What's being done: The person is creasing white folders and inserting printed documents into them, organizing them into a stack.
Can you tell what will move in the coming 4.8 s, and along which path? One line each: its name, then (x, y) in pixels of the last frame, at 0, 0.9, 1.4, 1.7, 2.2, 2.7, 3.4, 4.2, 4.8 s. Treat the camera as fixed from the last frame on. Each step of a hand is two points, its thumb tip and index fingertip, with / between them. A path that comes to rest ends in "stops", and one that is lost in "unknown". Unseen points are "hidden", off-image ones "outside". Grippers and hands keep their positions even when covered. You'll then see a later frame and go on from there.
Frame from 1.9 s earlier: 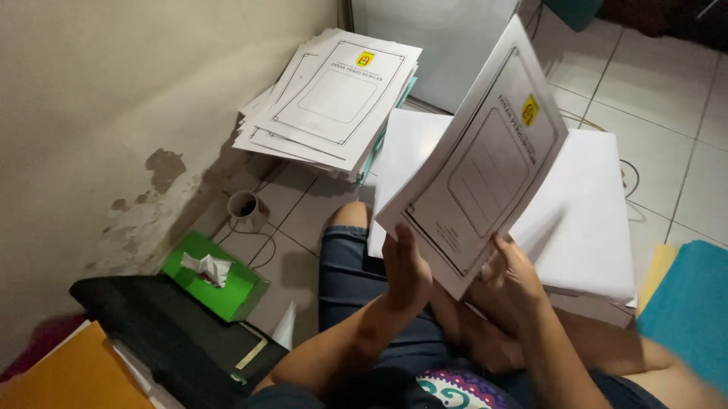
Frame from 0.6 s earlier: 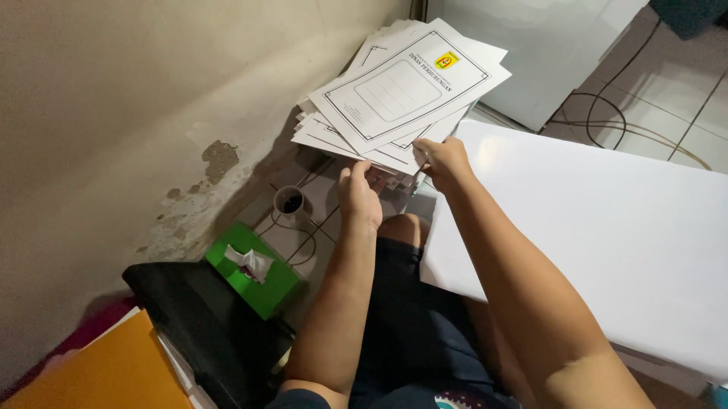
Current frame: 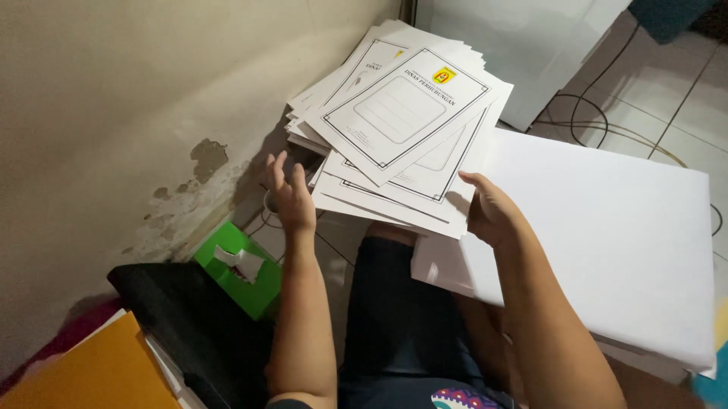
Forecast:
bunch of white printed folders: (404, 119) (448, 165) (624, 217) (664, 222) (691, 206) (687, 244) (650, 238) (589, 229) (633, 238)
left hand: (300, 167)/(288, 153) (381, 189)/(358, 180) (563, 219)/(535, 173) (593, 218)/(581, 159) (618, 204)/(595, 161) (610, 227)/(598, 205) (604, 235)/(599, 203) (553, 222)/(511, 204) (568, 232)/(556, 202)
right hand: (457, 172)/(455, 183) (496, 235)/(511, 200) (679, 275)/(693, 255) (706, 277)/outside outside outside (725, 283)/outside (641, 248)/(645, 241) (692, 255)/(690, 244)

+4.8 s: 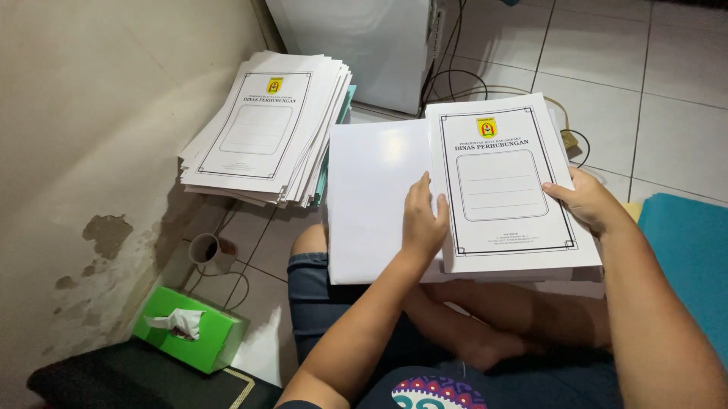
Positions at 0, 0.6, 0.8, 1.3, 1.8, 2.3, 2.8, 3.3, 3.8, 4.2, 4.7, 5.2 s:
bunch of white printed folders: (258, 127) (258, 127) (258, 127) (251, 126) (249, 124) (283, 182) (340, 161) (373, 191) (353, 181) (356, 174) (362, 174) (439, 145)
left hand: (441, 197)/(427, 174) (450, 202)/(434, 178) (380, 186)/(387, 171) (285, 199)/(271, 166) (262, 170)/(262, 162) (328, 215)/(321, 221) (277, 188)/(250, 176) (309, 208)/(294, 182) (273, 194)/(251, 166) (287, 193)/(274, 171) (292, 190)/(290, 185) (370, 194)/(361, 179)
right hand: (545, 185)/(546, 175) (545, 189)/(569, 173) (432, 201)/(432, 183) (317, 219)/(311, 210) (313, 218)/(305, 214) (348, 178)/(342, 193) (414, 212)/(411, 200) (425, 206)/(440, 167) (426, 198)/(434, 172) (431, 180)/(428, 159) (434, 179)/(431, 158) (510, 177)/(525, 153)

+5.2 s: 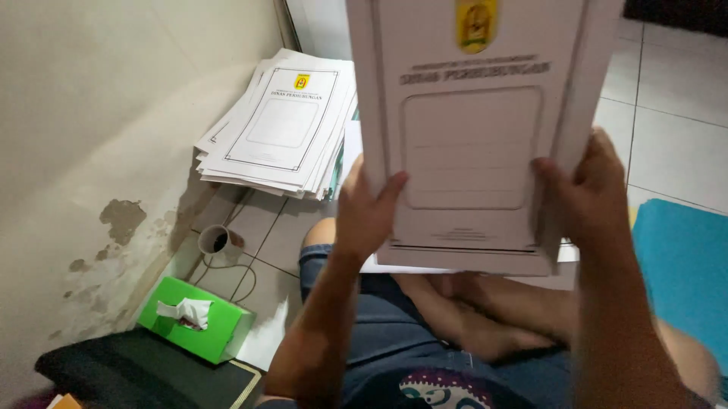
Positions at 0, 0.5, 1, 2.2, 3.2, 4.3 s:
bunch of white printed folders: (472, 131) (530, 165) (514, 171) (511, 175) (503, 182) (503, 182)
bunch of white printed folders: (284, 120) (284, 120) (284, 120) (284, 120) (276, 117) (419, 119)
left hand: (406, 176)/(395, 163) (490, 187)/(465, 179) (475, 192)/(449, 168) (480, 203)/(446, 186) (299, 184)/(291, 169) (307, 178)/(282, 160)
right hand: (539, 161)/(551, 141) (575, 171)/(574, 161) (557, 177)/(556, 169) (563, 192)/(558, 181) (354, 209)/(348, 201) (453, 192)/(455, 176)

